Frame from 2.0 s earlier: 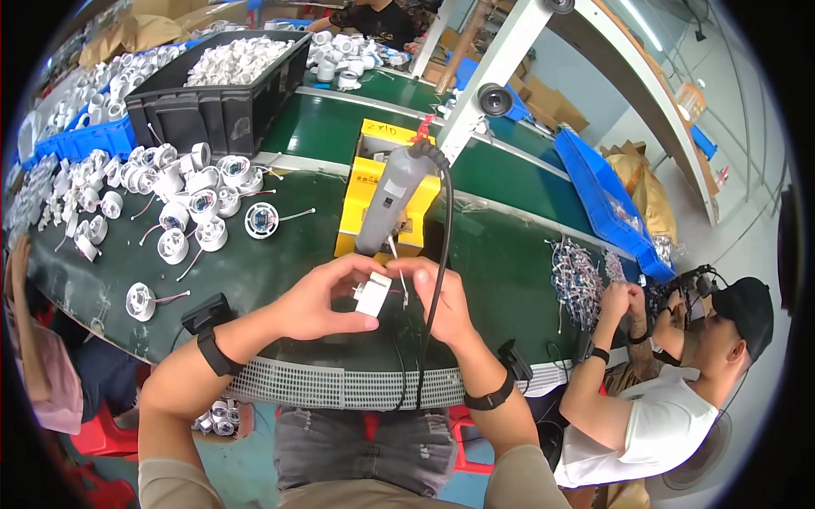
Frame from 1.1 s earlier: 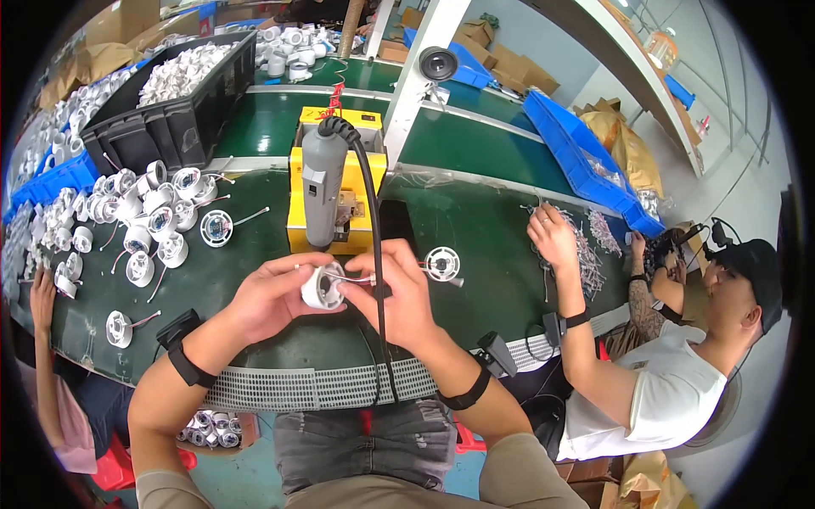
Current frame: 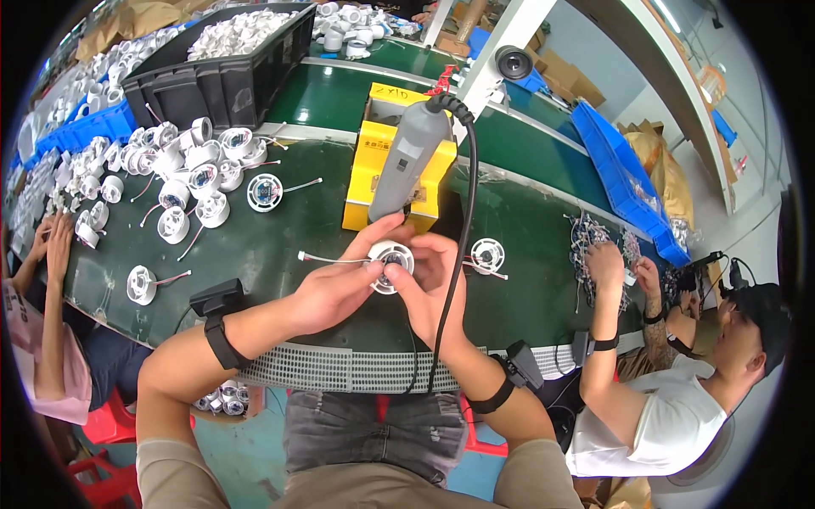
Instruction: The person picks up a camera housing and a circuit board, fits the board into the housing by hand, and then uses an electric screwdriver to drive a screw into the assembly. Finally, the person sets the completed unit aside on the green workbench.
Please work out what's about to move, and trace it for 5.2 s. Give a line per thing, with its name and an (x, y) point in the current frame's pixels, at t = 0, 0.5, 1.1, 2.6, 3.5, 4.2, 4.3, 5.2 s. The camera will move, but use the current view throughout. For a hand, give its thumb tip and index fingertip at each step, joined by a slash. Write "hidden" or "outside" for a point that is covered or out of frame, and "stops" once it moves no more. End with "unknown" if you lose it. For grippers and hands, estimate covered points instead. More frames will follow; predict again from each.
gray electric screwdriver: (409, 158) (399, 155) (479, 122) (421, 172) (393, 163) stops
white camera housing with wired circuit board: (390, 266) (366, 264) (371, 266) (355, 269) hidden hidden hidden hidden
white camera housing with wired circuit board: (486, 256) (486, 256) (486, 256) (486, 256) (418, 316) (380, 283) (378, 281) (383, 273)
left hand: (378, 260)/(405, 224) (373, 260)/(384, 247) (374, 260)/(382, 254) (365, 250)/(373, 247) (392, 300)/(402, 292) (380, 315)/(390, 265) (378, 294)/(382, 264) (375, 248)/(399, 248)
right hand: (393, 268)/(413, 244) (371, 205)/(407, 159) (449, 132)/(464, 114) (370, 211)/(383, 182) (414, 343)/(414, 275) (421, 296)/(410, 294) (420, 299)/(411, 303) (428, 299)/(433, 283)

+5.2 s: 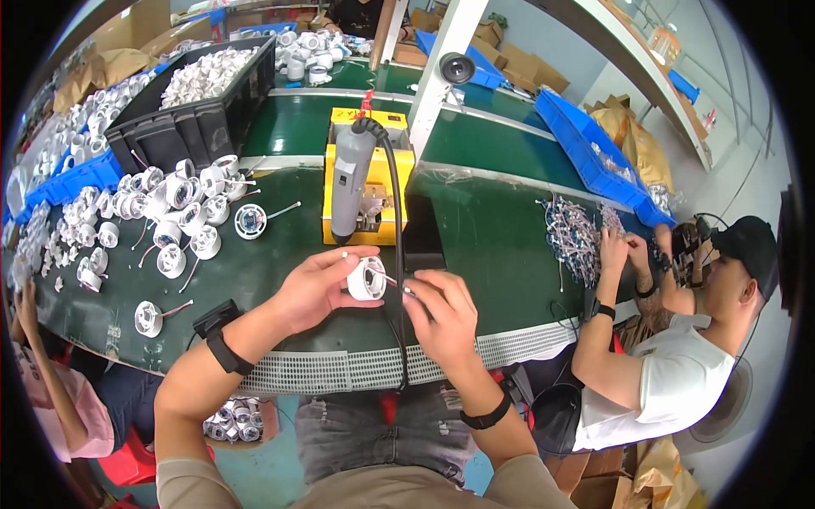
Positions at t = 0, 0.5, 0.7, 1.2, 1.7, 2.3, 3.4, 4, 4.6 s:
gray electric screwdriver: (350, 176) (350, 176) (350, 176) (355, 175) (416, 135) (414, 185) (404, 204) (396, 201) (356, 179)
white camera housing with wired circuit board: (367, 279) (373, 282) (373, 280) (360, 283) (365, 282) (363, 281) (365, 280) (363, 279) (226, 191)
white camera housing with wired circuit board: hidden hidden hidden hidden hidden hidden (486, 221) (486, 221) (435, 244)
left hand: (355, 256)/(377, 253) (362, 274)/(389, 243) (366, 274)/(391, 240) (367, 273)/(378, 268) (367, 273)/(378, 269) (365, 272)/(376, 268) (364, 270)/(378, 267) (364, 270)/(377, 267) (243, 191)/(230, 175)
right hand: (410, 296)/(412, 280) (381, 287)/(388, 270) (377, 280)/(387, 264) (354, 207)/(383, 166) (409, 137)/(417, 125) (409, 193)/(414, 168) (396, 216)/(401, 190) (370, 228)/(376, 204) (508, 210)/(546, 211)

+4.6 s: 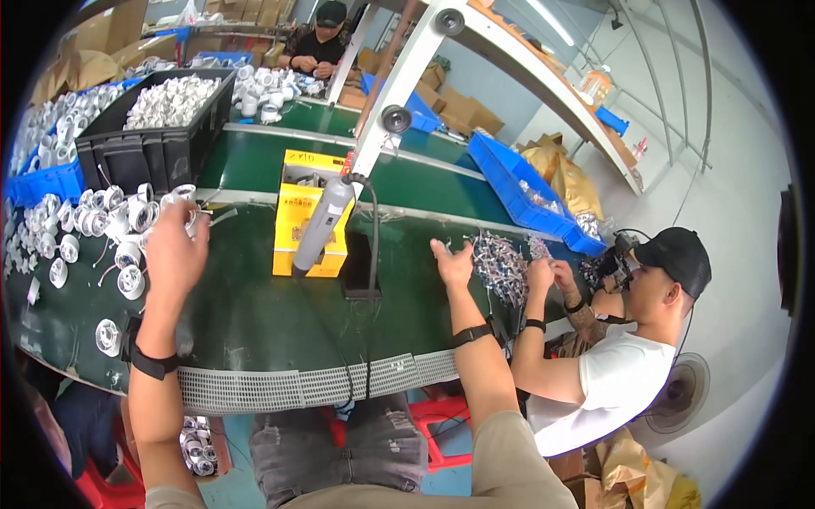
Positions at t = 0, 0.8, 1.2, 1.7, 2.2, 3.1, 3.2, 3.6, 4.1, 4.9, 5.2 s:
gray electric screwdriver: (323, 221) (323, 221) (323, 221) (323, 221) (323, 221) (378, 184) (374, 179) (367, 175) (363, 228) (345, 234) (369, 236)
white camera housing with wired circuit board: (373, 273) (315, 300) (313, 299) (319, 307) (323, 304) (311, 313) (312, 312) (311, 312) (307, 312) (306, 311) (276, 284)
left hand: (204, 220)/(193, 203) (316, 306)/(323, 277) (315, 323)/(304, 289) (324, 338)/(329, 291) (325, 334)/(330, 287) (313, 310)/(315, 301) (311, 308)/(315, 300) (312, 307)/(315, 302) (309, 305)/(312, 300) (307, 304)/(311, 299) (273, 283)/(276, 262)
right hand: (438, 244)/(474, 244) (347, 307)/(348, 284) (332, 312)/(331, 299) (327, 311)/(327, 298) (325, 308)/(334, 283) (362, 187)/(376, 168) (356, 180)/(370, 166) (344, 184)/(356, 174) (342, 247)/(349, 223) (319, 260)/(326, 236) (334, 260)/(339, 232)

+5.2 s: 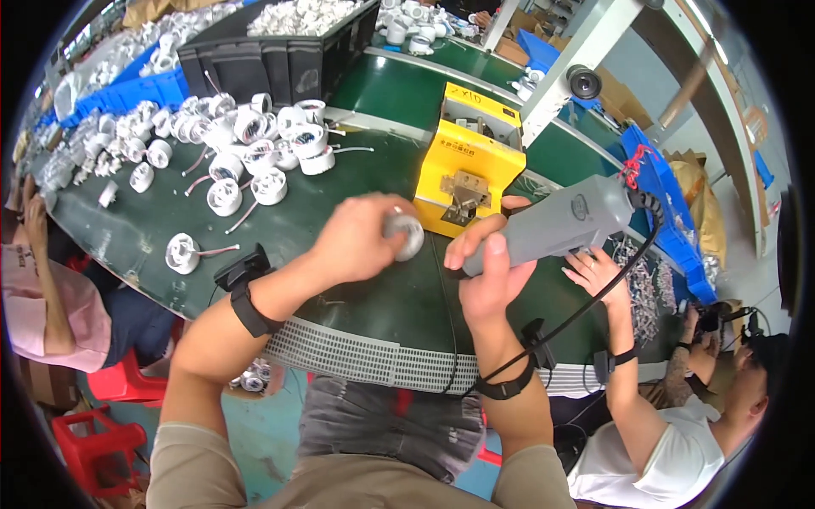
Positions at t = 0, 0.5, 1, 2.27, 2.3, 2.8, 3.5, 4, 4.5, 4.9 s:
gray electric screwdriver: (555, 224) (485, 167) (485, 167) (485, 167) (485, 167) (485, 167) (485, 167) (569, 140) (561, 136) (562, 137)
white camera housing with wired circuit board: hidden (595, 246) (538, 217) (441, 277) (442, 276) (442, 261) (425, 271) stops
left hand: (397, 232)/(408, 208) (366, 207)/(367, 193) (422, 267)/(431, 261) (434, 279)/(446, 267) (434, 278)/(446, 268) (433, 268)/(448, 250) (433, 277)/(445, 258) (427, 279)/(437, 270) stops
right hand: (492, 235)/(501, 198) (547, 185)/(576, 187) (517, 241)/(551, 185) (452, 294)/(453, 270) (453, 290)/(453, 268) (452, 274)/(451, 256) (471, 208)/(496, 180) (520, 140)/(546, 119) (514, 135)/(534, 123) (514, 138)/(531, 128)

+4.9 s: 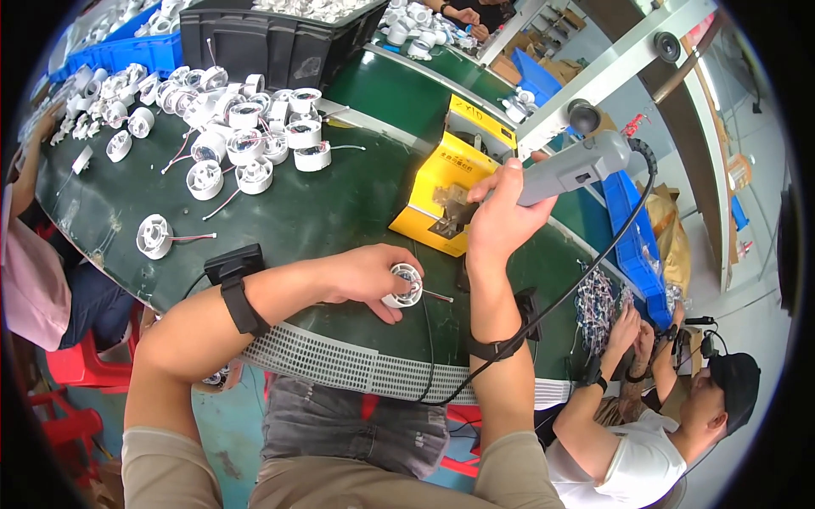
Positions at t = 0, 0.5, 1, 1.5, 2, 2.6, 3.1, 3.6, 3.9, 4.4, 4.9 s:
gray electric screwdriver: (565, 171) (546, 232) (535, 225) (531, 225) (515, 210) (480, 195) (476, 197) (426, 175) (483, 182) stops
white camera housing with wired circuit board: (402, 285) (400, 285) (398, 284) (412, 286) (280, 84) hidden hidden hidden hidden hidden hidden
white camera housing with wired circuit board: hidden hidden hidden hidden hidden hidden (551, 271) (551, 271) (551, 271) (540, 251) (430, 290)
left hand: (409, 289)/(419, 280) (408, 287)/(416, 277) (409, 286)/(414, 282) (421, 293)/(429, 275) (309, 134)/(309, 96) (312, 156)/(315, 113) (333, 185)/(340, 156) (297, 175)/(306, 150) (324, 175)/(326, 162) (380, 273)/(377, 276) (426, 288)/(438, 270)
right hand: (515, 161)/(531, 154) (482, 222)/(504, 197) (470, 219)/(489, 197) (470, 226)/(485, 200) (469, 209)/(483, 186) (441, 201)/(460, 177) (427, 207)/(436, 190) (373, 214)/(403, 182) (450, 196)/(476, 180) (525, 256)/(559, 239) (430, 334)/(437, 281)

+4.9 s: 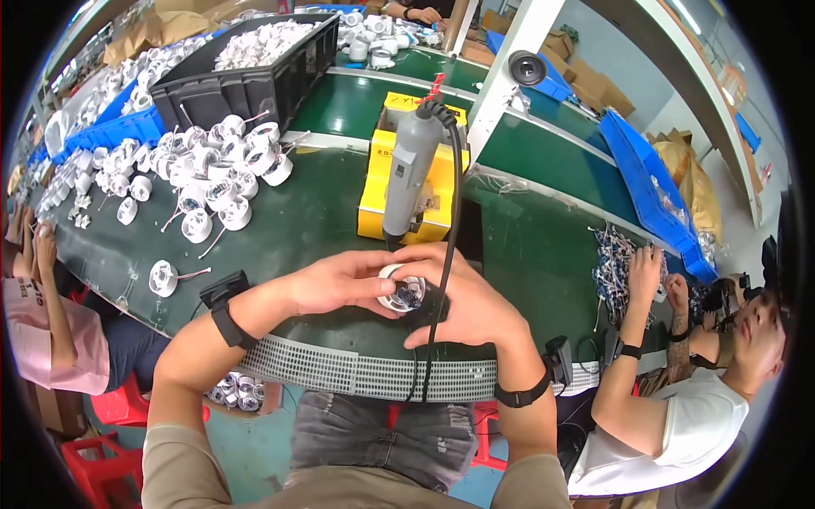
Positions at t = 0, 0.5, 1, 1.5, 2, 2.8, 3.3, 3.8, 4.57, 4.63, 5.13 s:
gray electric screwdriver: (409, 171) (409, 171) (409, 171) (409, 171) (409, 171) (473, 126) (468, 137) (484, 151) (472, 129) stops
white camera housing with wired circuit board: (402, 288) (396, 297) (395, 302) (391, 303) (389, 288) stops
left hand: (394, 286)/(416, 267) (396, 301)/(418, 278) (396, 312)/(416, 284) (397, 316)/(414, 291) (390, 292)/(411, 272) stops
right hand: (410, 332)/(400, 277) (415, 321)/(410, 299) (419, 318)/(421, 302) (407, 309)/(416, 294) (401, 239)/(431, 195) (462, 135)/(472, 117) (452, 152)/(463, 132) (465, 162)/(474, 138) (461, 136)/(470, 124) stops

